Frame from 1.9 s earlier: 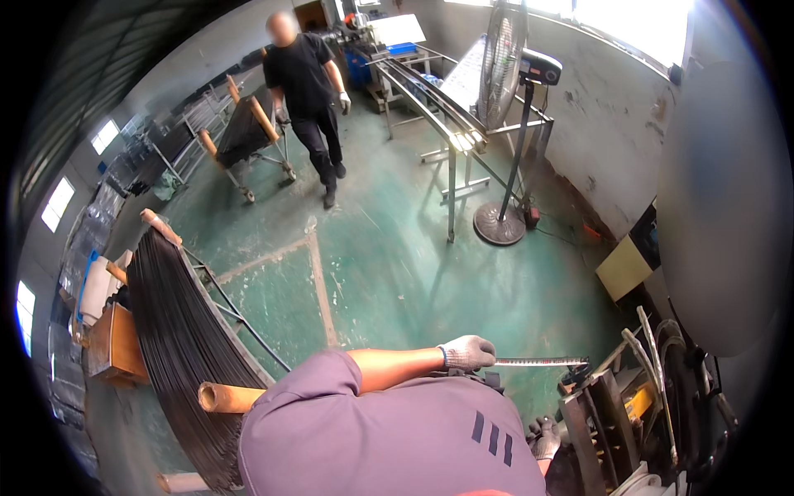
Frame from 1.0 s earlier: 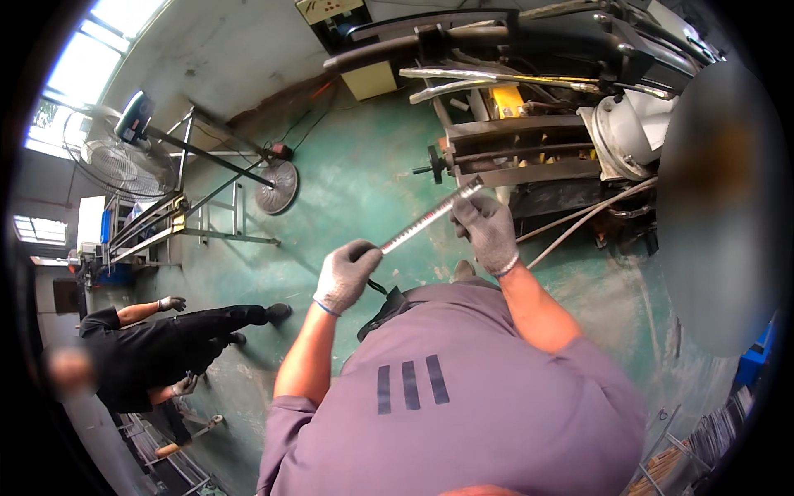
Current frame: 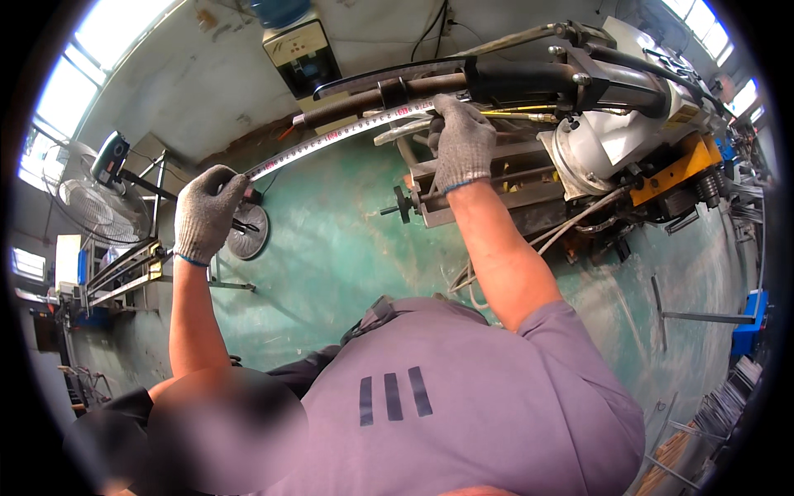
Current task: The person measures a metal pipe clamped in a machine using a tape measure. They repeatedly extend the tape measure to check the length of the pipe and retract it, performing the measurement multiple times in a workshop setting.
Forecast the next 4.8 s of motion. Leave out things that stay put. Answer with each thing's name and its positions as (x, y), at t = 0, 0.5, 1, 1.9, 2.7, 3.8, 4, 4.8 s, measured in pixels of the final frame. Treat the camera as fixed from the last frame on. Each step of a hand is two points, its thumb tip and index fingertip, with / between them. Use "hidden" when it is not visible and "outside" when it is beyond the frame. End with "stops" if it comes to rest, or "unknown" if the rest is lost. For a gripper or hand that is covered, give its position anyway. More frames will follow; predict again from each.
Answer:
tape measure: (242, 181) (245, 168) (246, 160) (244, 158) (253, 176) (256, 170) (236, 182) (289, 272)
left hand: (242, 179)/(240, 188) (246, 164)/(242, 173) (249, 159)/(242, 167) (244, 157)/(236, 166) (256, 174)/(250, 186) (259, 168)/(255, 176) (249, 176)/(243, 178) (283, 250)/(290, 264)
right hand: (440, 96)/(439, 110) (442, 93)/(441, 100) (443, 89)/(439, 97) (438, 91)/(435, 104) (439, 109)/(430, 121) (441, 112)/(428, 120) (417, 115)/(418, 112) (389, 158)/(388, 154)

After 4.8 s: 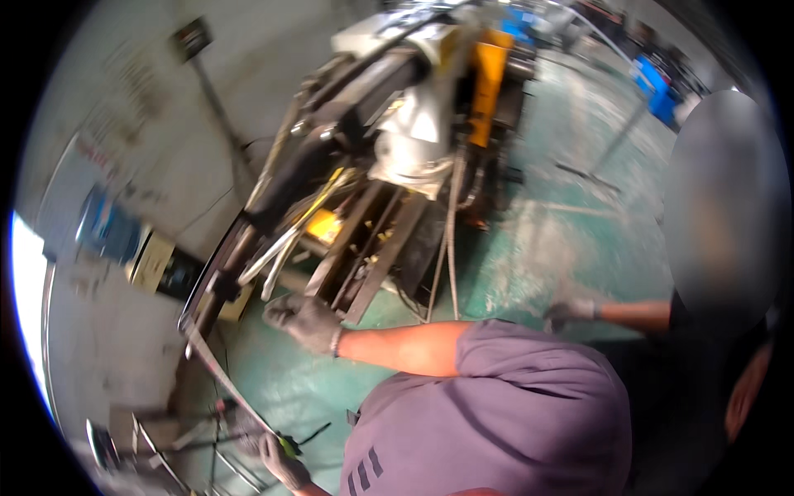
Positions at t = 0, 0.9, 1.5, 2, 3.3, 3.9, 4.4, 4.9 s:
tape measure: (287, 445) (278, 463) (278, 481) (286, 481) (298, 450) (275, 432) (227, 378) (204, 340)
left hand: (269, 434)/(282, 439) (314, 423)/(320, 426) (308, 449)/(313, 449) (313, 447)/(316, 450) (315, 434)/(322, 437) (315, 426)/(321, 428) (262, 419)/(265, 421) (227, 417)/(229, 419)
right hand: (269, 318)/(268, 315) (312, 366)/(315, 341) (242, 313)/(251, 273) (239, 307)/(245, 263) (273, 332)/(272, 316) (303, 334)/(314, 342) (281, 319)/(295, 329) (255, 297)/(268, 313)

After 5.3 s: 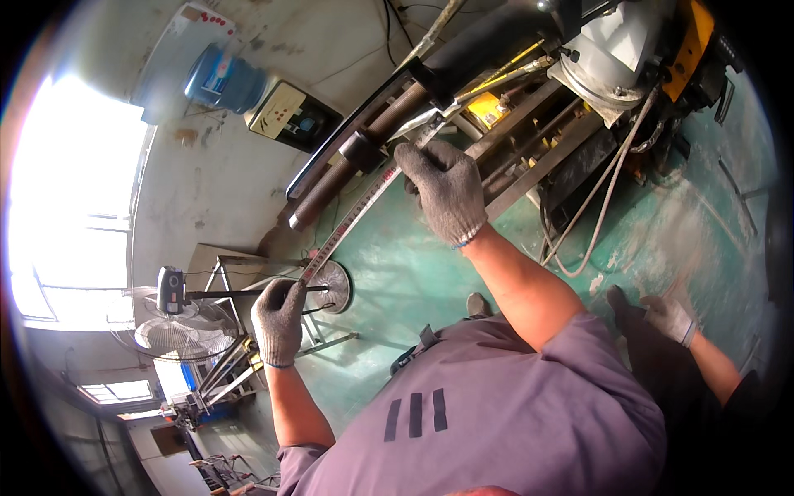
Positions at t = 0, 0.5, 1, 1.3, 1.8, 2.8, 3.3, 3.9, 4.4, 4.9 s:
tape measure: (299, 284) (286, 280) (416, 280) (463, 242) (494, 196) (495, 207) stops
metal hex key: hidden hidden hidden hidden hidden hidden hidden (414, 192) (438, 238) (425, 159)
left hand: (302, 286)/(301, 291) (290, 276)/(290, 279) (416, 280)/(416, 288) (466, 241)/(454, 244) (506, 207)/(494, 200) (355, 198)/(362, 200) (337, 145)/(360, 148) (323, 118)/(369, 136) (373, 120)/(401, 134) (384, 115)/(409, 121)
right hand: (400, 150)/(410, 177) (399, 138)/(403, 158) (436, 248)/(440, 254) (521, 261)/(513, 250) (531, 330)/(528, 325) (388, 181)/(381, 148) (387, 186)/(392, 144) (412, 208)/(420, 194) (438, 245)/(424, 245) (426, 169)/(431, 162)

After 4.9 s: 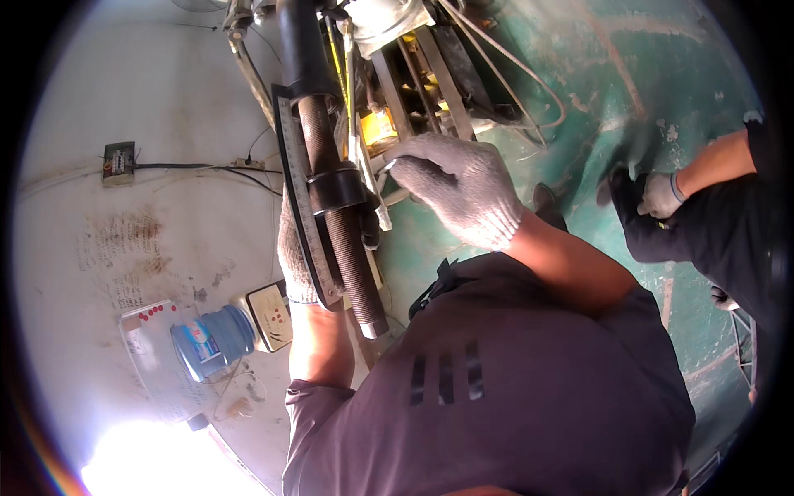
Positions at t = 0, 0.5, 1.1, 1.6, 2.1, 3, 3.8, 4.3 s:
metal hex key: (387, 167) (373, 192) (371, 194) (370, 191) (372, 192) (370, 195) (379, 177) (381, 189)
left hand: (317, 187)/(338, 170) (317, 198)/(342, 185) (312, 197)/(342, 181) (315, 196)/(342, 183) (323, 191)/(348, 182) (356, 203)/(353, 179) (325, 203)/(343, 186) (291, 214)/(333, 185)
right hand: (397, 171)/(394, 166) (384, 201)/(385, 193) (377, 197)/(391, 200) (381, 194)/(384, 181) (377, 206)/(390, 202) (377, 205)/(377, 191) (390, 178)/(381, 172) (391, 205)/(391, 190)

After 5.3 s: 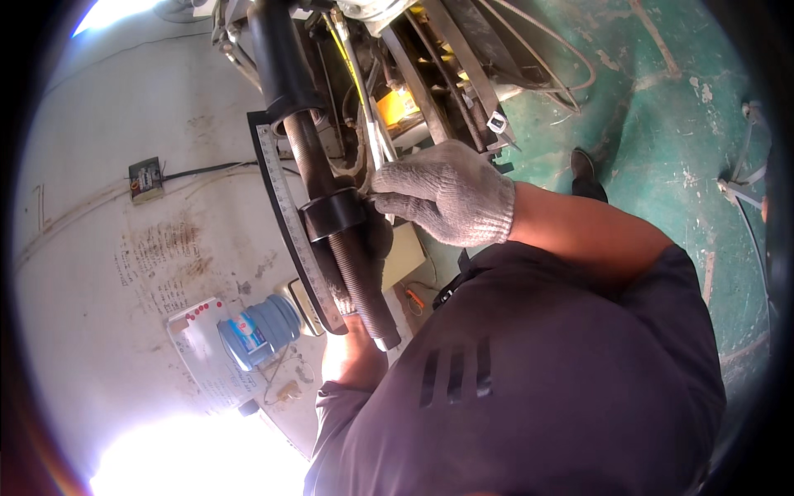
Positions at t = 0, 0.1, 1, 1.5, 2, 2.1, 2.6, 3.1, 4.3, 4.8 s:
metal hex key: (368, 198) (371, 198) (394, 201) (393, 202) (397, 195) (396, 193) hidden hidden (413, 192) (485, 221)
left hand: (341, 199)/(348, 186) (340, 200)/(345, 184) (351, 213)/(342, 194) (308, 224)/(342, 192) (324, 219)/(341, 203) (333, 219)/(340, 202) (372, 213)/(374, 205) (389, 200)/(371, 191) (327, 197)/(355, 194) (333, 193)/(355, 197)
right hand: (382, 204)/(384, 191) (382, 210)/(381, 194) (379, 186)/(398, 174) (378, 185)/(391, 169) (384, 166)/(357, 143) (382, 164)/(354, 144) (363, 153)/(338, 139) (394, 174)/(384, 151) (425, 178)/(437, 175) (437, 187)/(449, 188)

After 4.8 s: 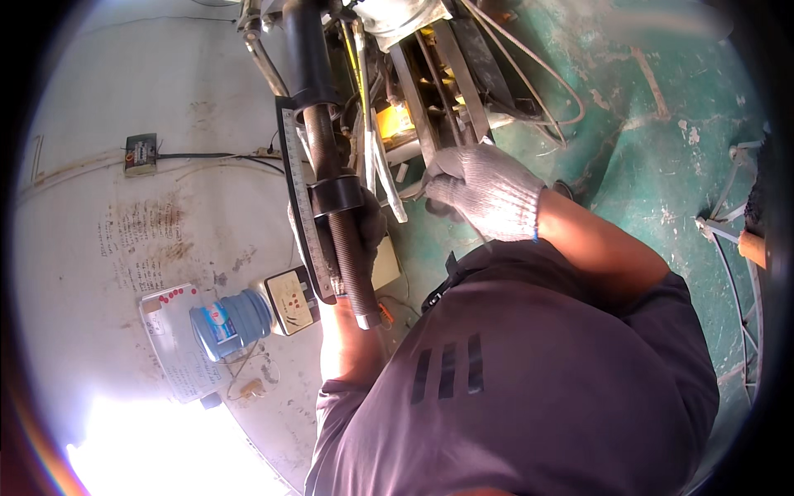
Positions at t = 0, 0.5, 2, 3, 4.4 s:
metal hex key: (466, 223) (467, 226) (404, 263) (395, 227) (389, 191)
left hand: (335, 181)/(353, 188) (332, 182)/(353, 184) (343, 185)/(346, 178) (343, 186)/(350, 180) (372, 194)/(357, 181)
right hand: (427, 188)/(437, 192) (432, 184)/(443, 196) (378, 209)/(395, 190) (400, 259)/(382, 174) (406, 200)/(385, 187)

